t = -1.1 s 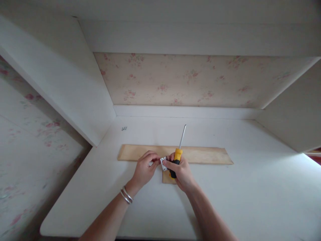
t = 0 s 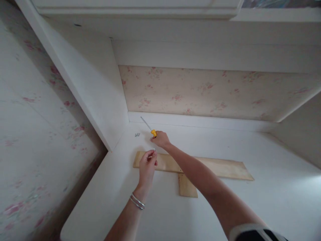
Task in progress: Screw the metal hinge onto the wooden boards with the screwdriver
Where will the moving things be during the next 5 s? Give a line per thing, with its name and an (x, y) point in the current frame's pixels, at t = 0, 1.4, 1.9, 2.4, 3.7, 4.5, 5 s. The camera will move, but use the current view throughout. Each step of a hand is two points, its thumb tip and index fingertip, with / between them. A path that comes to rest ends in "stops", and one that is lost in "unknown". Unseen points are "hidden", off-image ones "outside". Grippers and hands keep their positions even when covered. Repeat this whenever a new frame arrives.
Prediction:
yellow and black screwdriver: (153, 133) (179, 157) (178, 139) (156, 124) (202, 166) (202, 165) (201, 164)
metal hinge: hidden (143, 136) (143, 136) (143, 136) (143, 136) (147, 133) (149, 133)
long wooden board: (192, 165) (190, 165) (185, 147) (170, 129) (163, 126) stops
small wooden board: (188, 186) (188, 186) (188, 186) (187, 182) (156, 134) stops
small metal screw: (150, 157) (134, 137) hidden hidden hidden hidden hidden
left hand: (157, 153)/(156, 152) (134, 136)/(133, 137) (127, 138)/(127, 138) (183, 208)/(185, 187) (153, 140)/(159, 137) (149, 138)/(148, 139) (167, 151)/(166, 151)
right hand: (153, 139)/(155, 138) (182, 174)/(179, 159) (178, 152)/(178, 144) (158, 132)/(158, 126) (192, 169)/(195, 174) (194, 169)/(196, 173) (192, 166)/(194, 171)

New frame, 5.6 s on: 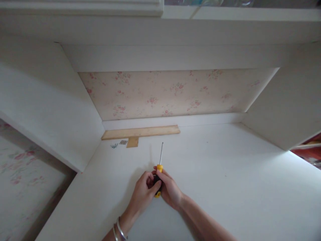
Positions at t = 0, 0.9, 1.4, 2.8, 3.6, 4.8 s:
yellow and black screwdriver: (160, 170) (134, 164) (142, 157) (140, 153) stops
left hand: (160, 180)/(154, 182) (134, 168)/(132, 173) (143, 160)/(140, 164) (164, 187)/(168, 179) stops
right hand: (159, 171)/(155, 169) (150, 185)/(147, 185) (150, 188)/(148, 188) (152, 187)/(159, 192) (152, 186)/(156, 191) (152, 186)/(156, 191)

